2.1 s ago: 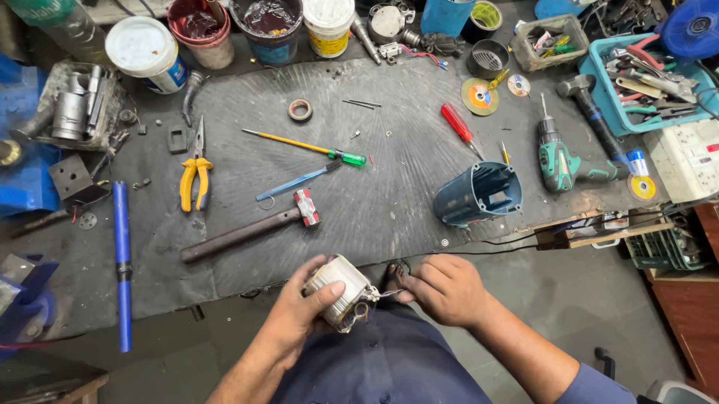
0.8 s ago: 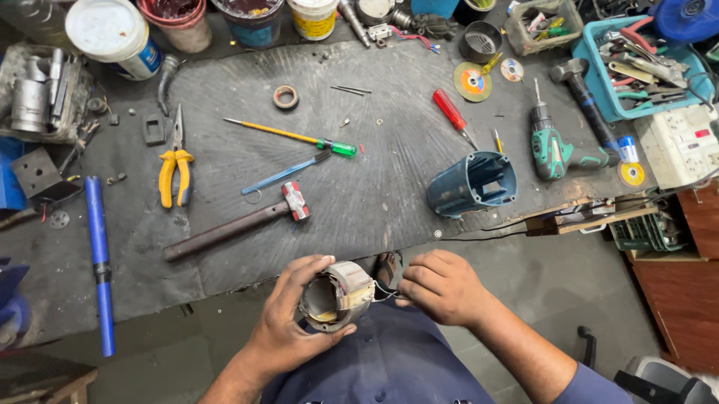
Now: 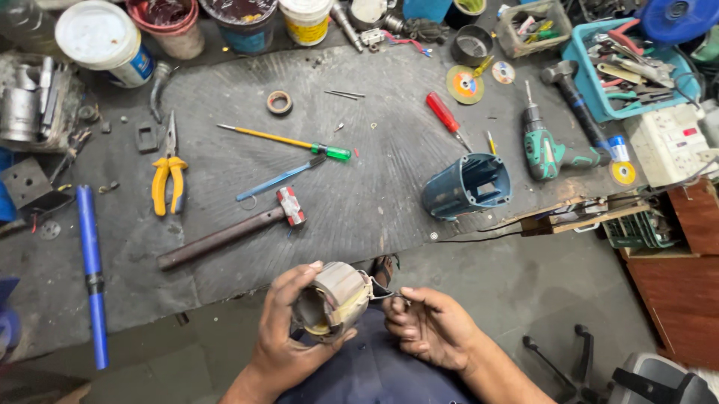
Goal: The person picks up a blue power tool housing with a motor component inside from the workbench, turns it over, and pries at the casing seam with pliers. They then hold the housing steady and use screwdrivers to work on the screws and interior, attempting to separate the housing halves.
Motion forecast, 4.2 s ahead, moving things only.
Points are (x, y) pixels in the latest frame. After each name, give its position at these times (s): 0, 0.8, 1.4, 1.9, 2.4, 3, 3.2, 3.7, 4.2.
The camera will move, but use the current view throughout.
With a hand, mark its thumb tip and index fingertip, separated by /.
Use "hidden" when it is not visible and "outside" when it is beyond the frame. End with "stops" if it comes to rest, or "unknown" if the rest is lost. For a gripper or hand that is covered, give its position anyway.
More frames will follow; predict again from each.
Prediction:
metal motor stator with wires: (331, 300) (339, 305) (359, 315) (363, 322) (350, 311) (374, 331) (384, 322) (432, 271) hidden
left hand: (352, 332)/(311, 270) (361, 340)/(319, 270) (377, 350)/(336, 277) (385, 355)/(346, 293) (370, 342)/(329, 276) (384, 363)/(353, 290) (400, 349)/(370, 296) (417, 265)/(423, 244) unknown
right hand: (406, 287)/(402, 308) (428, 316)/(421, 297) (452, 321)/(447, 311) (442, 314)/(439, 314) (458, 313)/(464, 303) (455, 348)/(466, 343) (455, 328)/(465, 344) (503, 265)/(494, 281) outside

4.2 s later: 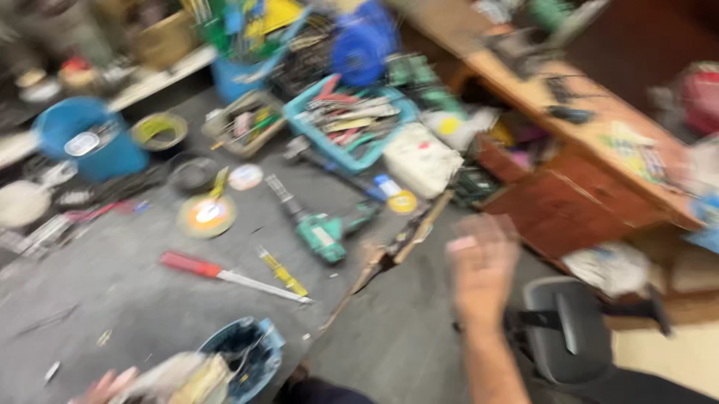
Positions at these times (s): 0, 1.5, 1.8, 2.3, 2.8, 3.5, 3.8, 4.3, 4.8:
metal motor stator with wires: hidden (241, 306) (245, 313) (248, 324) (227, 341) (229, 359) (207, 362) (230, 342) (237, 333)
blue power tool housing: (243, 357) (271, 319) (268, 329) (275, 330) (266, 337) (250, 349) (265, 342) (270, 326) (274, 323)
right hand: (451, 250)/(475, 226) (284, 303)/(267, 294) (286, 309)/(270, 293) (291, 315)/(276, 307) (280, 317)/(264, 307) (275, 308)/(261, 299) (282, 306)/(264, 300) (282, 310)/(265, 306) (284, 309)/(277, 306)

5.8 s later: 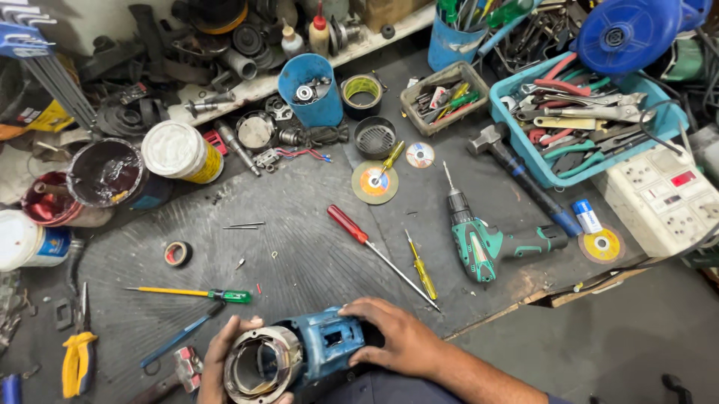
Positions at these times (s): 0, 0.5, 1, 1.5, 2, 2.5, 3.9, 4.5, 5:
metal motor stator with wires: (262, 364) (297, 360) (294, 349) (295, 352) (337, 354) (334, 356) (324, 376) (341, 384) (325, 394)
blue power tool housing: (326, 343) (344, 339) (344, 336) (341, 339) (360, 339) (357, 345) (349, 354) (352, 365) (334, 371)
left hand: (293, 390)/(232, 320) (325, 382)/(268, 318) (269, 321)/(284, 303) (307, 346)/(267, 312) (328, 345)/(316, 314) (317, 338)/(318, 308) outside/(290, 353) outside/(306, 343) (362, 403)/(326, 329)
right hand: (351, 364)/(342, 311) (369, 359)/(366, 316) (380, 352)/(375, 323) (378, 340)/(367, 323) (387, 343)/(387, 332) (387, 350)/(384, 331) (380, 357)/(380, 334) (392, 362)/(385, 337) outside/(311, 346)

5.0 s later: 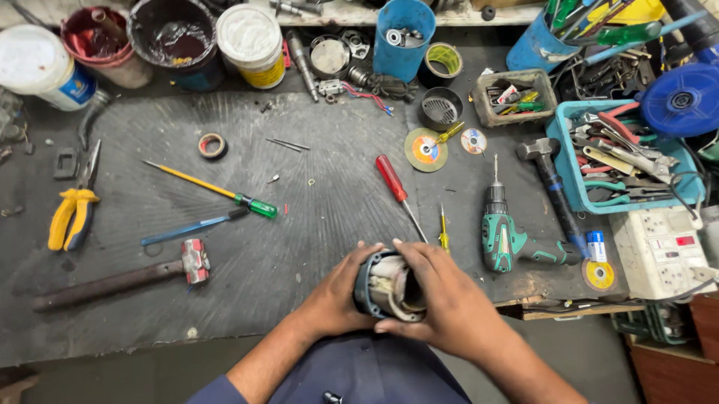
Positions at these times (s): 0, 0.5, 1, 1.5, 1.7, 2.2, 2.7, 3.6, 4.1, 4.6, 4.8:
metal motor stator with wires: (395, 287) (331, 298) (338, 305) (399, 283) (400, 276) (401, 261) (410, 273) (408, 270) (390, 277) (397, 276) (392, 264)
blue power tool housing: (371, 285) (330, 293) (337, 298) (378, 277) (390, 265) (410, 263) (421, 271) (417, 271) (406, 269) (412, 267) (407, 263)
left hand: (386, 321)/(378, 245) (340, 327)/(338, 254) (348, 334)/(344, 258) (365, 326)/(370, 243) (385, 311)/(376, 226) (412, 316)/(406, 216) (413, 302)/(425, 239) (404, 300)/(425, 240) (408, 309)/(406, 249) (403, 306)/(417, 247) (409, 296)/(411, 231)
right hand: (378, 336)/(396, 242) (330, 339)/(319, 252) (331, 353)/(320, 260) (417, 327)/(410, 226) (436, 299)/(409, 231) (403, 322)/(399, 231) (408, 322)/(402, 238) (411, 318)/(397, 238) (395, 314)/(384, 235) (405, 314)/(389, 234) (403, 316)/(388, 234)

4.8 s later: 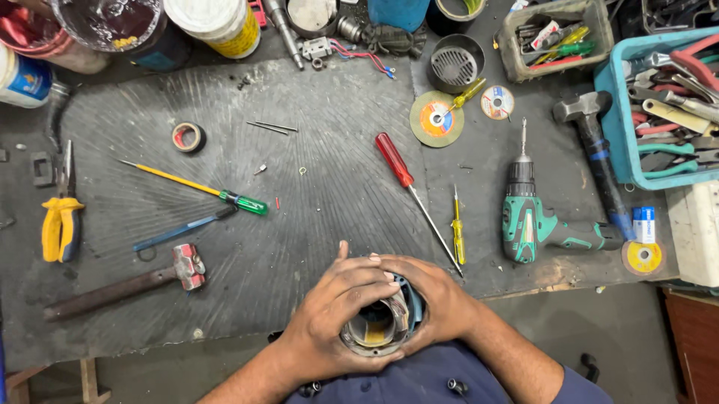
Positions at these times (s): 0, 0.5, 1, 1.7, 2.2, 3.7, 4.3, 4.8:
metal motor stator with wires: (374, 322) (380, 323) (385, 322) (376, 312) (371, 285) (371, 286) (376, 289) (366, 276)
blue power tool housing: (397, 307) (403, 309) (406, 307) (376, 296) (369, 269) (370, 271) (378, 271) (367, 261)
left hand: (395, 353)/(394, 288) (399, 353)/(400, 290) (398, 354)/(408, 288) (358, 330)/(365, 246) (355, 296)/(368, 242) (355, 253)/(376, 241) (362, 292)/(354, 214) (352, 279)/(343, 203)
right hand: (395, 355)/(377, 264) (400, 351)/(376, 264) (405, 350)/(385, 261) (400, 332)/(368, 263) (399, 306)/(369, 247) (383, 243)/(364, 243) (394, 288)/(381, 238) (386, 278)/(366, 231)

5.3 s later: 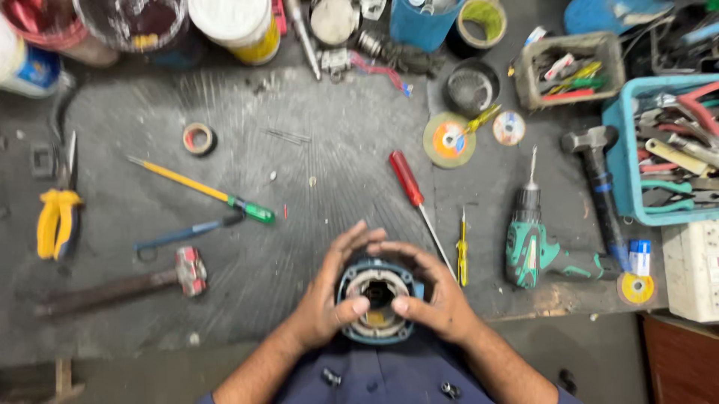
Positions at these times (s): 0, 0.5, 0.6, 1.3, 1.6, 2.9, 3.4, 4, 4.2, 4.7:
metal motor stator with wires: (376, 304) (382, 329) (388, 352) hidden hidden hidden hidden hidden hidden hidden
blue power tool housing: (376, 299) (386, 317) (393, 335) (303, 271) (309, 272) (380, 278) (385, 273) stops
yellow-handled long-nose pliers: (60, 201) (60, 201) (60, 201) (60, 201) (60, 201) (60, 201) (60, 201) (65, 272) (156, 312) (320, 341)
left hand: (363, 307)/(362, 232) (361, 334)/(375, 255) (364, 359)/(382, 270) (254, 266)/(273, 235) (256, 267)/(275, 236) (266, 297)/(270, 277) (54, 266)/outside outside (58, 383)/(22, 336) outside/(251, 388)
right hand: (400, 310)/(383, 253) (384, 348)/(392, 271) (392, 356)/(402, 281) (391, 309)/(390, 268) (386, 313)/(384, 268) (378, 348)/(382, 286) (378, 365)/(415, 318) outside/(358, 384) outside/(354, 384) (396, 362)/(413, 307)

